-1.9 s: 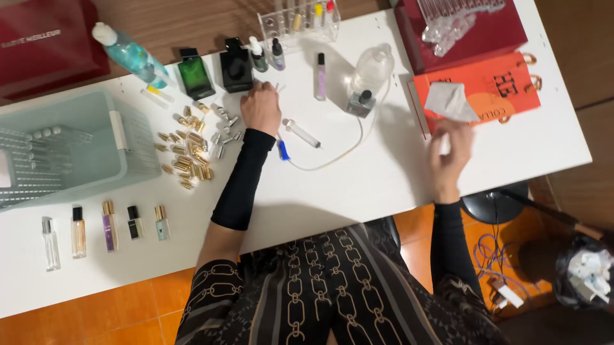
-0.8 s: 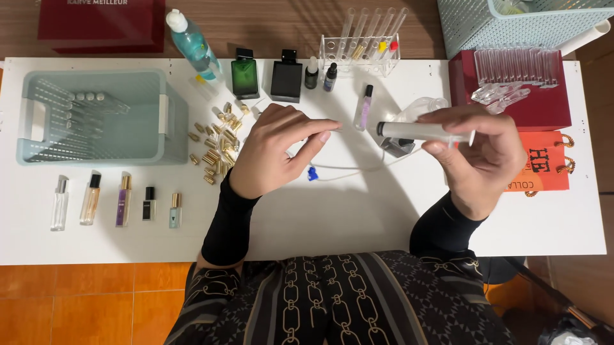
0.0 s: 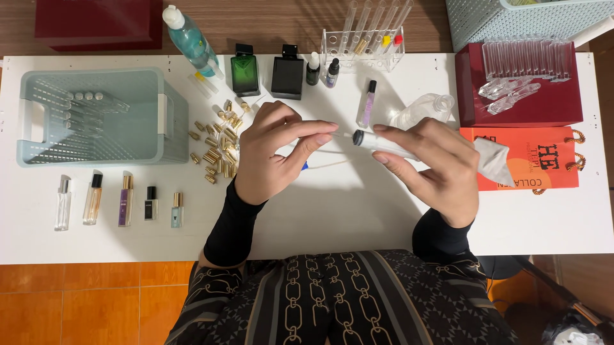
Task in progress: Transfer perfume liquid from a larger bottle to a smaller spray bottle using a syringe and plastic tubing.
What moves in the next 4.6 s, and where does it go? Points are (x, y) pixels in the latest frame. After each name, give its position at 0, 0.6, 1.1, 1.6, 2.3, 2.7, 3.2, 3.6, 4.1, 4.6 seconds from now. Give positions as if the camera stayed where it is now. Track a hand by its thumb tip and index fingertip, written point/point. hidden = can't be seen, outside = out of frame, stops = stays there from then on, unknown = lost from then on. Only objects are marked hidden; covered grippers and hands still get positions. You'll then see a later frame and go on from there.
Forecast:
clear plastic syringe: (391, 146) (384, 147) (376, 151) (526, 140) (543, 104) (392, 109) (306, 105) (306, 118) (316, 125) (323, 125)
clear tubing with blue clamp: (307, 166) (321, 153) (327, 149) (344, 140) (346, 116) (274, 106) (246, 123) (249, 112) (236, 103) (254, 91)
left hand: (329, 138)/(331, 123) (329, 131)/(333, 123) (311, 127)/(327, 129) (338, 127)/(340, 136) (345, 130)/(354, 100) (345, 135)/(360, 102) (274, 104)/(315, 105) (269, 99)/(307, 107) (266, 87)/(296, 103) (279, 79)/(308, 99)
right hand: (376, 157)/(383, 127) (369, 155)/(374, 129) (363, 161)/(368, 137) (525, 149)/(533, 125) (541, 108)/(543, 92) (402, 132)/(407, 100) (332, 142)/(342, 139) (315, 160)/(327, 158) (326, 174)/(333, 180) (341, 181)/(347, 186)

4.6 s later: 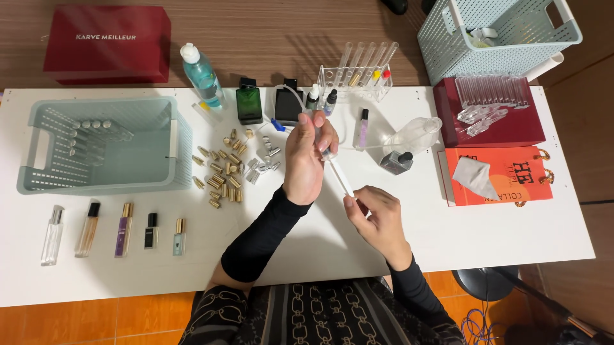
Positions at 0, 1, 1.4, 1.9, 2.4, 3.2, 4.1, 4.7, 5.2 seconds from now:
clear plastic syringe: (326, 153) (364, 152) (461, 133) (454, 140) (439, 136) (464, 159) (342, 203) (340, 201) (340, 196)
clear tubing with blue clamp: (278, 125) (293, 125) (361, 168) (365, 204) (349, 198) (354, 212) (331, 211) (316, 187) (315, 180)
left hand: (299, 115)/(321, 131) (321, 132)/(335, 130) (367, 180)/(389, 165) (365, 163)/(367, 158) (372, 165)/(376, 165) (380, 180)/(382, 186) (288, 141)/(297, 147) (242, 136)/(252, 133) (312, 183)/(307, 163)
right hand: (346, 199)/(351, 204) (393, 189)/(412, 175) (470, 144)/(456, 128) (487, 146)/(452, 135) (512, 114)/(454, 152) (543, 140)/(490, 168) (344, 201)/(324, 183) (330, 201)/(321, 191) (334, 192)/(325, 183)

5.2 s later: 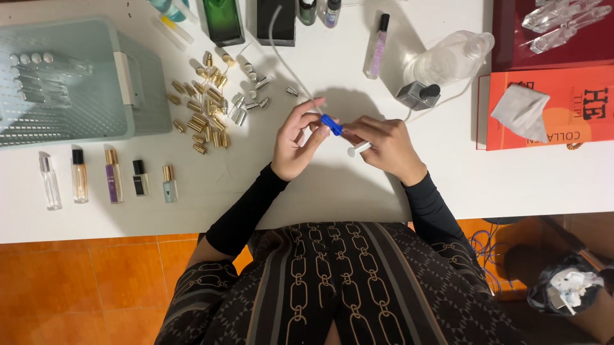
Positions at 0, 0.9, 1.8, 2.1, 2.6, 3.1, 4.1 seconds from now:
clear plastic syringe: (362, 147) (361, 150) (394, 132) (454, 159) outside outside (554, 134)
clear tubing with blue clamp: (331, 125) (334, 130) (342, 132) (353, 134) (349, 124) (360, 133) (378, 161)
small clear glass bottle: hidden hidden hidden hidden (591, 17) outside (416, 123)
left hand: (325, 130)/(321, 100) (322, 129)/(326, 120) (342, 126)/(347, 114) (351, 126)/(352, 106) (362, 127)/(363, 112) (377, 128)/(383, 112) (414, 141)/(432, 99)
right hand: (354, 139)/(344, 129) (343, 144)/(343, 127) (375, 125)/(383, 118) (435, 141)/(434, 138) (602, 24)/outside outside (503, 102)/(536, 95)

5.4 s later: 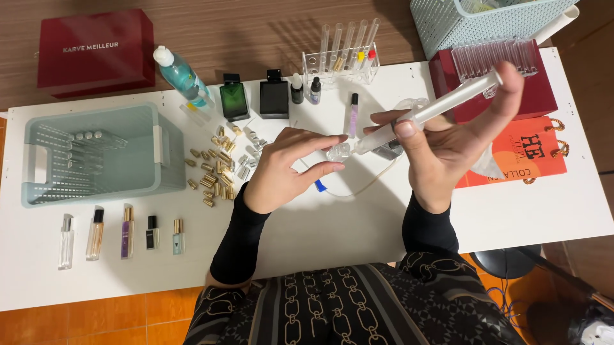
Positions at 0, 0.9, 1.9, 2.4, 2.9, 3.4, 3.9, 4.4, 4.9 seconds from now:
clear plastic syringe: (422, 114) (403, 117) (386, 131) (380, 133) (374, 138) (368, 148) (364, 149) (363, 151) (359, 157)
small clear glass bottle: (339, 151) (348, 155) (347, 158) (341, 159) (321, 168) (302, 214) (299, 242) (305, 237) (337, 227)
left hand: (338, 168)/(339, 138) (343, 172)/(345, 143) (343, 171)/(344, 142) (342, 171)/(341, 144) (341, 172)/(339, 149) (342, 182)/(339, 156) (340, 186)/(340, 160) (343, 184)/(341, 161) (347, 183)/(342, 161)
right hand: (402, 117)/(507, 69) (394, 120)/(460, 83) (394, 123)/(430, 119) (390, 126)/(418, 121) (382, 135)/(408, 125) (375, 153)/(393, 128) (367, 167)/(389, 127) (366, 167)/(384, 128) (362, 173)/(373, 135)

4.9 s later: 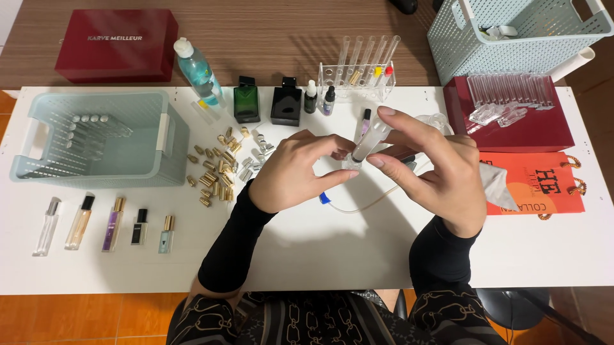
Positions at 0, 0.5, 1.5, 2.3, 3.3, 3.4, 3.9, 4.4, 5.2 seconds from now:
clear plastic syringe: (370, 140) (374, 138) (430, 119) (428, 116) (415, 129) (403, 130) (386, 140) (379, 149) (362, 147)
clear tubing with blue clamp: (324, 198) (324, 198) (324, 198) (316, 188) (312, 172) (313, 172) (310, 185) (304, 179) (313, 178)
small clear glass bottle: (349, 163) (360, 158) (344, 171) (338, 175) stops
left hand: (354, 175)/(350, 151) (355, 175)/(351, 150) (342, 179)/(344, 166) (305, 146)/(304, 135) (321, 121)/(324, 116) (323, 123)/(326, 118) (323, 132)/(323, 124) (319, 128)/(320, 123) (297, 120)/(311, 124)
right hand: (372, 160)/(388, 114) (372, 156)/(395, 114) (428, 113)/(464, 91) (426, 117)/(466, 95) (414, 137)/(449, 135) (403, 143)/(433, 147) (371, 150)/(383, 124) (365, 154)/(371, 130) (351, 155)/(357, 131)

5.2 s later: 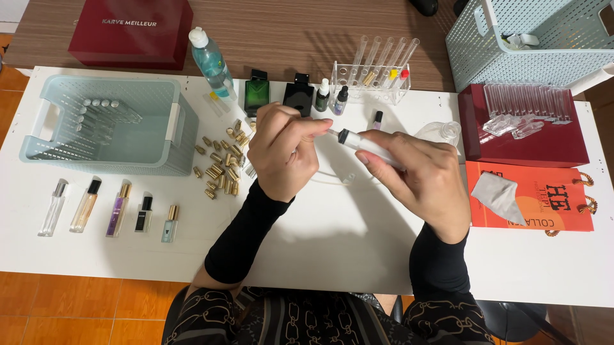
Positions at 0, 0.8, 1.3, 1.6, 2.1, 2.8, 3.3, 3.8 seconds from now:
clear plastic syringe: (374, 150) (493, 140) (506, 140) (519, 136) (532, 148) (516, 190) (373, 177) (356, 158)
clear tubing with blue clamp: (321, 178) (346, 140) (340, 136) (343, 134) (351, 149) (344, 148) (297, 167) (291, 150)
left hand: (310, 119)/(325, 124) (343, 137)/(352, 147) (340, 142)/(344, 143) (335, 145)/(350, 127) (348, 164)/(367, 123) (345, 214)/(363, 189) (352, 158)/(387, 155) (335, 137)/(361, 152)
right hand: (362, 158)/(370, 134) (489, 134)/(490, 129) (505, 135)/(500, 127) (519, 135)/(511, 125) (533, 155)/(528, 132) (520, 206)/(515, 174) (367, 189)/(381, 163) (361, 183)/(369, 186)

